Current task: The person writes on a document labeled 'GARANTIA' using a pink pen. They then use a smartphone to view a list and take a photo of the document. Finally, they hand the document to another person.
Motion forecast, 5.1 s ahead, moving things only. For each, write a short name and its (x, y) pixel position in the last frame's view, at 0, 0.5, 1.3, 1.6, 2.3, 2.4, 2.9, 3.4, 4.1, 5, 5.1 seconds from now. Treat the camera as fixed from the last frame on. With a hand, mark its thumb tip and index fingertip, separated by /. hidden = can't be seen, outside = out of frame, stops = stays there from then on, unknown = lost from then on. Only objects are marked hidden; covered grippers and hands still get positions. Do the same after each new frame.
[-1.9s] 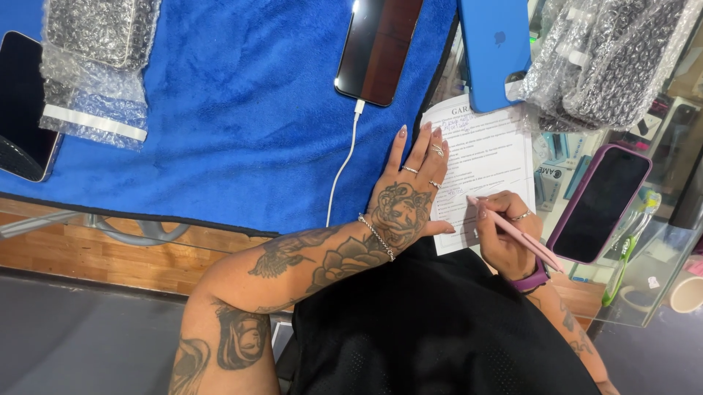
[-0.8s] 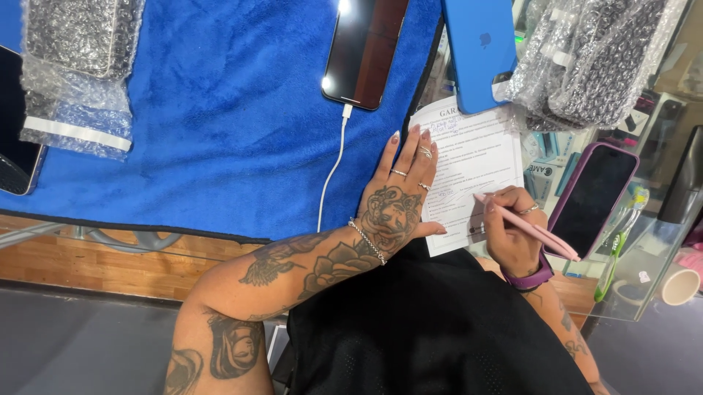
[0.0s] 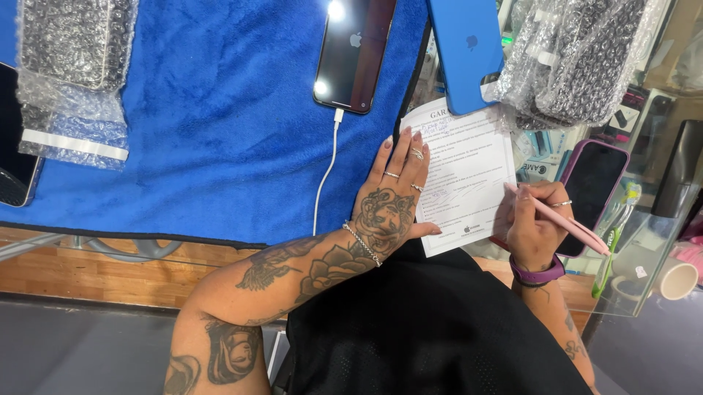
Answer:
pink pen: (558, 219) (540, 234) (480, 229) (476, 228) (478, 230) (479, 230) (478, 231) (482, 231) (486, 231) (513, 230) (531, 223)
white GARANTIA document: (459, 176) (459, 174) (443, 167) stops
left hand: (439, 230)/(426, 147) (428, 234)/(432, 141) (412, 223)/(429, 143) (418, 225)/(431, 144) (418, 222)/(430, 145) (417, 223)/(429, 143) (418, 223)/(428, 144) (416, 225)/(429, 143) (418, 224)/(429, 143) (416, 248)/(429, 140) (418, 244)/(430, 142)
right hand: (523, 189)/(522, 193) (498, 205)/(498, 205) (440, 203)/(444, 204) (439, 201)/(443, 204) (440, 202)/(444, 206) (442, 202)/(445, 206) (442, 203)/(448, 209) (447, 202)/(452, 210) (449, 203)/(456, 211) (473, 200)/(473, 209) (489, 193)/(490, 201)

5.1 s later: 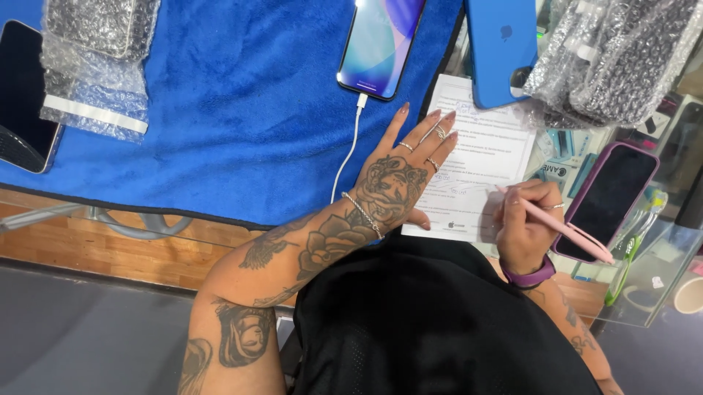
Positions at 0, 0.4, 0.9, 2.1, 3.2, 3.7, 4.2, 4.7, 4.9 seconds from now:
pink pen: (555, 224) (530, 243) (549, 236) (578, 237) (510, 274) (525, 262) (532, 257) (535, 261) (539, 260)
white GARANTIA document: (470, 160) (485, 171) stops
left hand: (435, 238)/(455, 134) (468, 241)/(463, 150) (472, 245)/(465, 152) (470, 246)/(464, 153) (447, 285)/(459, 263) stops
right hand: (513, 191)/(513, 199) (502, 210)/(504, 211) (524, 205)/(522, 211) (544, 208)/(544, 213) (477, 253)/(477, 254) (497, 236)/(496, 241) (505, 232)/(504, 240) (504, 232)/(504, 240) (511, 231)/(510, 241)

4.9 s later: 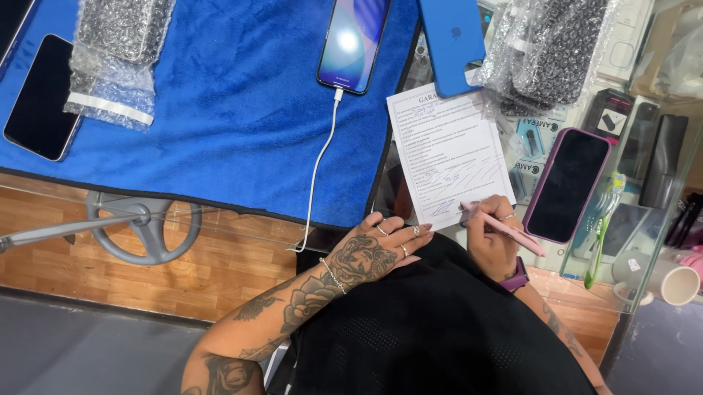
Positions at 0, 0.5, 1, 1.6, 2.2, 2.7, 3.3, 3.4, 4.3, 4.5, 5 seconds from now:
pink pen: (504, 228) (547, 318) (696, 372) outside outside outside outside outside outside stops
white GARANTIA document: (450, 153) (441, 189) (569, 239) (686, 55) (649, 41) (647, 40) (644, 41) (643, 40) (661, 30) (679, 32) outside
left hand: (423, 258)/(428, 234) (409, 280)/(435, 270) (616, 349)/(657, 363) outside outside outside outside outside outside/(692, 1) outside/(690, 24) (678, 159)/(663, 142)
right hand: (477, 204)/(478, 214) (531, 268)/(519, 259) (600, 301)/(616, 287) outside outside outside outside outside outside outside (652, 218)/(664, 199)

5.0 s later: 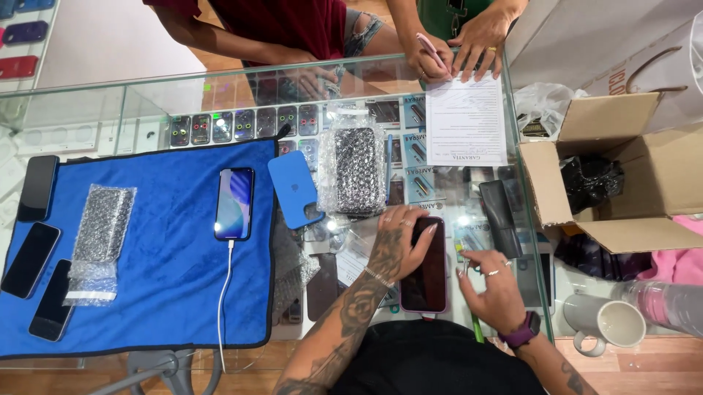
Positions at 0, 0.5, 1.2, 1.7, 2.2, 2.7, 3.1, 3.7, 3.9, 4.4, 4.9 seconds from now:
smartphone in purple case: (424, 264) (424, 264) (423, 262) (429, 260) (429, 257) (433, 256) (437, 256) (437, 256) (438, 261) (434, 274) (430, 274)
left hand: (432, 228)/(429, 216) (427, 241)/(419, 214) (406, 320)/(422, 223) (414, 314)/(433, 237) (415, 315)/(413, 214) (413, 314)/(415, 222) (417, 313)/(418, 229) (417, 316)/(419, 234) (418, 328)/(422, 243) (254, 273)/(192, 265) (248, 243)/(184, 238)
right hand: (460, 272)/(461, 255) (467, 281)/(462, 265) (484, 255)/(474, 250) (463, 261)/(455, 251) (434, 291)/(447, 248) (427, 303)/(479, 239) (451, 275)/(457, 237) (448, 279)/(459, 233) (425, 301)/(455, 238) (413, 306)/(444, 252) (410, 302)/(443, 252)

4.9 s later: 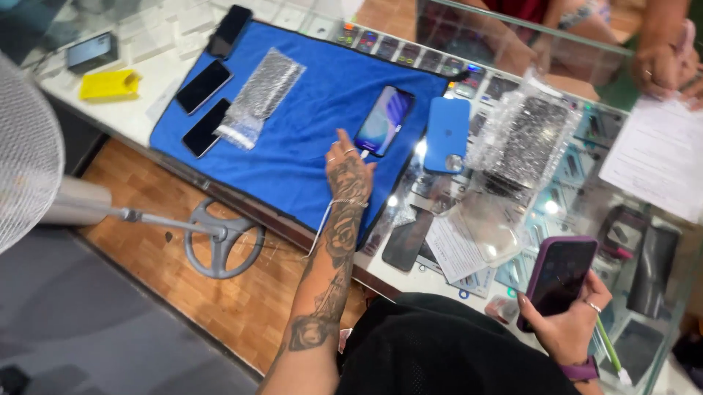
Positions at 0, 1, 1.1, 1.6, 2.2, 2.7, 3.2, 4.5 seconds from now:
white GARANTIA document: (662, 156) (662, 156) (662, 156) (662, 156) (662, 156) (662, 156) (662, 156) (643, 175)
smartphone in purple case: (557, 283) (554, 269) (557, 270) (567, 269) (563, 270) (568, 269) (582, 286) (582, 286)
smartphone with white charging cable: (384, 121) (343, 117) stops
left hand: (379, 165)/(338, 130) (420, 144)/(401, 122) (458, 168)/(450, 157) (528, 259)/(527, 254) (526, 253)/(525, 251) (527, 249)/(527, 250) (552, 259)/(562, 246) (593, 245)/(616, 223)
right hand: (521, 296)/(588, 270) (523, 295)/(565, 259) (527, 294)/(566, 263) (535, 290)/(570, 267) (530, 290)/(569, 267) (532, 288)/(571, 265) (603, 259)/(631, 244) (670, 199)/outside

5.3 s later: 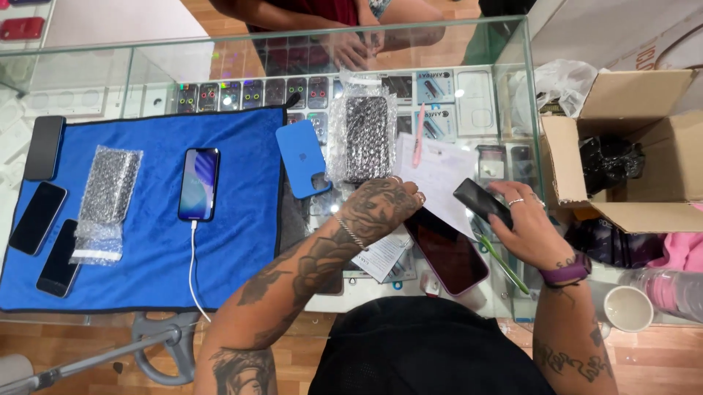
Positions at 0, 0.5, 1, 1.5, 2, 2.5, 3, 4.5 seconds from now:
white GARANTIA document: (442, 181) (322, 288) (300, 269) (307, 272) (292, 265) (283, 267) stops
smartphone in purple case: (446, 250) (437, 248) (424, 253) (396, 294) (327, 280) (285, 327) (202, 369) (213, 357)
left hand: (410, 206)/(412, 198) (281, 241)/(292, 249) (326, 267)/(334, 214) (325, 325)/(319, 262) (310, 310)/(296, 249) (264, 321)/(258, 274) stops
right hand: (490, 216)/(488, 183) (457, 290)/(464, 250) (421, 296)/(465, 238) (413, 335)/(402, 291) (334, 338)/(361, 265) outside/(337, 304) outside/(284, 325) outside/(277, 325)

